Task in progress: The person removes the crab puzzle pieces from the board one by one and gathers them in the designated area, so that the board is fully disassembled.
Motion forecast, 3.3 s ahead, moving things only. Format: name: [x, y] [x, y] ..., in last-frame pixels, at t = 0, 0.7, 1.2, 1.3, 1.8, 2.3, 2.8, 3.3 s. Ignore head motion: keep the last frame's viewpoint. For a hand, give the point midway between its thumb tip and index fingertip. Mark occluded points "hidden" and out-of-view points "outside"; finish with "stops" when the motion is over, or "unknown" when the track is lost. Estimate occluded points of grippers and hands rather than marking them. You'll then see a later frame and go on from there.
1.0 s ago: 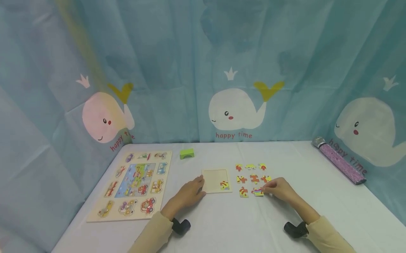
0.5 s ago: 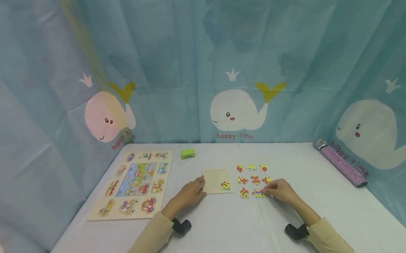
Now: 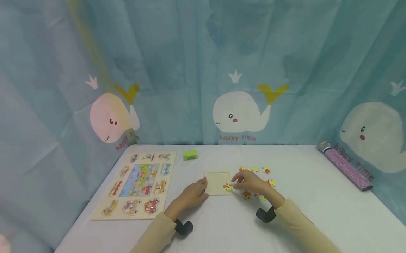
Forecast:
yellow and red corner puzzle piece: [228, 187] [227, 188] [227, 187] [227, 186] [228, 187] [252, 186] [278, 197] [276, 196]
right hand: [230, 187] [223, 189] [224, 189] [224, 188] [226, 186] [250, 186] [278, 195] [276, 196]

